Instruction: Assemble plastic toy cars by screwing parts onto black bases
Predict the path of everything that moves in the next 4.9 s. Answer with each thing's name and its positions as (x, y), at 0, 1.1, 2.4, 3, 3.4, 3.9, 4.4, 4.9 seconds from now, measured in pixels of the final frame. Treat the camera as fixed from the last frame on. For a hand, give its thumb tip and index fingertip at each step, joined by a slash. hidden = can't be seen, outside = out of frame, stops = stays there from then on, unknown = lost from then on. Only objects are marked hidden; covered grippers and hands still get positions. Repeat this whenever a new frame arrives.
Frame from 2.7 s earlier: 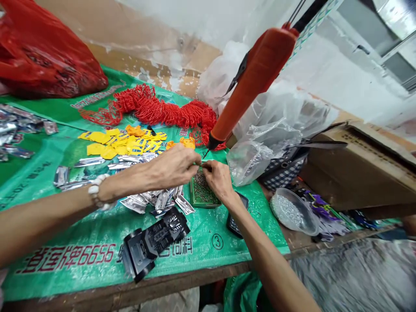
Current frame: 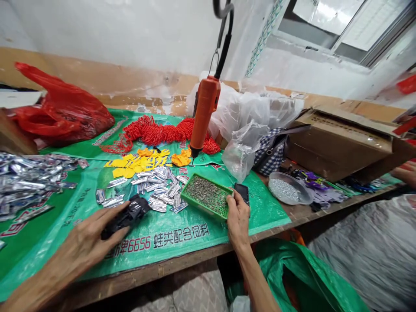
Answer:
green screw tray: (208, 196) (196, 203) (194, 223) (192, 219) (195, 211) (195, 204) (195, 215) (198, 219)
black toy car base: (125, 218) (99, 226) stops
left hand: (124, 224)/(132, 202) (137, 220)/(140, 203) (169, 202)/(171, 200) (170, 197)/(171, 190) (172, 198)/(173, 196) (174, 195)/(176, 187) (174, 191)/(176, 184) (175, 196)/(178, 196)
right hand: (228, 194)/(224, 188) (221, 197)/(216, 188) (215, 202)/(206, 198) (217, 197)/(209, 191) (221, 197)/(211, 192) (224, 196)/(216, 187) (223, 194)/(214, 187) unknown

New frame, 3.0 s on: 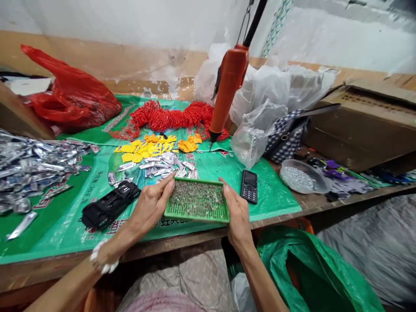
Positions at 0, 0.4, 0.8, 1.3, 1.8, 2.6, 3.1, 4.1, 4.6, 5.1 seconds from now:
green screw tray: (197, 201) (200, 194) (201, 188) (200, 197) (204, 202) (209, 201) (210, 197) (184, 195) (199, 199) (203, 198)
left hand: (175, 179)/(177, 174) (177, 181)/(180, 180) (179, 177)/(182, 171) (179, 174)/(182, 168) (181, 179)/(184, 179) (182, 184)/(182, 177) (179, 179)/(181, 174) (174, 179)/(177, 181) (177, 176)/(183, 173) unknown

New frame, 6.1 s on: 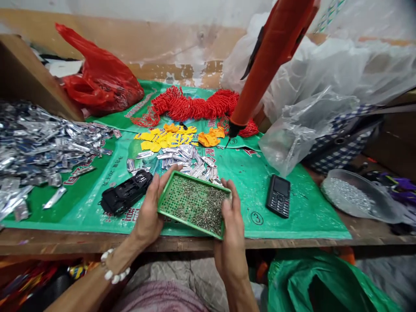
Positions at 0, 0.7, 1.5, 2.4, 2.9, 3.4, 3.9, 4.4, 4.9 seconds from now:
green screw tray: (194, 204) (214, 198) (214, 196) (215, 208) (219, 204) (218, 206) (216, 213) (215, 210) (214, 219)
left hand: (171, 177)/(186, 170) (178, 173)/(190, 167) (177, 179)/(191, 166) (180, 184)/(191, 173) (181, 187)/(192, 174) (181, 189)/(193, 176) (177, 191)/(192, 175) (180, 184)/(193, 173) (187, 184)/(195, 177)
right hand: (245, 197)/(239, 181) (253, 196)/(240, 181) (259, 200)/(246, 180) (259, 203)/(244, 184) (262, 206)/(246, 187) (261, 211)/(247, 190) (264, 218)/(253, 192) (263, 209)/(248, 187) (258, 205)/(243, 189)

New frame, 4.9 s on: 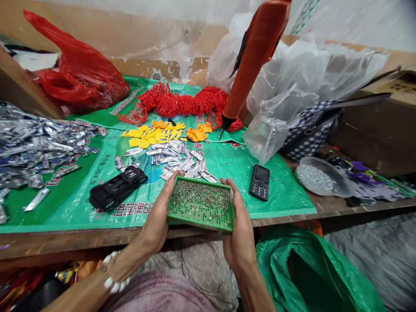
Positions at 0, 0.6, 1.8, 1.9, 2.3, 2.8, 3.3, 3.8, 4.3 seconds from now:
green screw tray: (201, 205) (206, 192) (206, 189) (204, 205) (204, 203) (210, 212) (216, 200) (213, 192) (211, 200)
left hand: (175, 174)/(183, 169) (175, 173)/(186, 167) (176, 170)/(187, 164) (177, 172)/(186, 165) (178, 172)/(186, 168) (181, 177)/(190, 168) (181, 173)/(194, 162) (184, 170)/(192, 163) (186, 174)/(192, 169)
right hand: (238, 188)/(227, 176) (242, 190)/(232, 176) (243, 185)/(231, 173) (241, 185)/(229, 174) (242, 188)/(229, 176) (250, 194)/(238, 179) (256, 193)/(247, 174) (252, 188)/(240, 175) (249, 192)/(237, 179)

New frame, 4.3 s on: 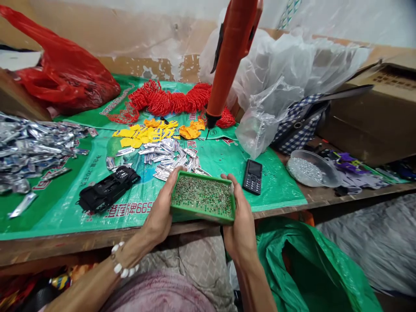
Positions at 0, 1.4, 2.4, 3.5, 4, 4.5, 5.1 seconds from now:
green screw tray: (203, 198) (201, 194) (204, 202) (200, 208) (197, 199) (195, 193) (200, 195)
right hand: (240, 188)/(229, 176) (237, 185)/(226, 173) (242, 184)/(234, 169) (232, 188)/(223, 180) (233, 183)/(223, 177) (233, 183)/(221, 173) (241, 186)/(231, 172)

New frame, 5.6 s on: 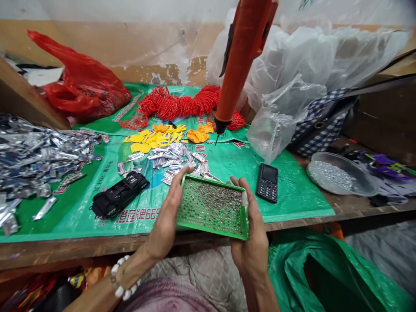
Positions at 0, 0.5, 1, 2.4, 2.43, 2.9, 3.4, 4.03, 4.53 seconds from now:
green screw tray: (212, 206) (218, 207) (214, 204) (205, 204) (205, 204) (201, 201) (203, 206) (212, 199) (212, 197)
left hand: (181, 184)/(190, 168) (183, 181)/(191, 167) (181, 182)/(190, 167) (181, 179)/(189, 170) (180, 179)/(189, 171) (180, 178)/(183, 168) (180, 178)/(184, 165) (182, 176)/(193, 167) (187, 173)/(192, 165)
right hand: (255, 197)/(244, 179) (253, 196)/(242, 180) (254, 195)/(241, 179) (248, 193)/(238, 179) (246, 192)/(238, 178) (243, 189)/(232, 177) (242, 189)/(232, 175) (253, 190)/(244, 172) (244, 185)/(236, 172)

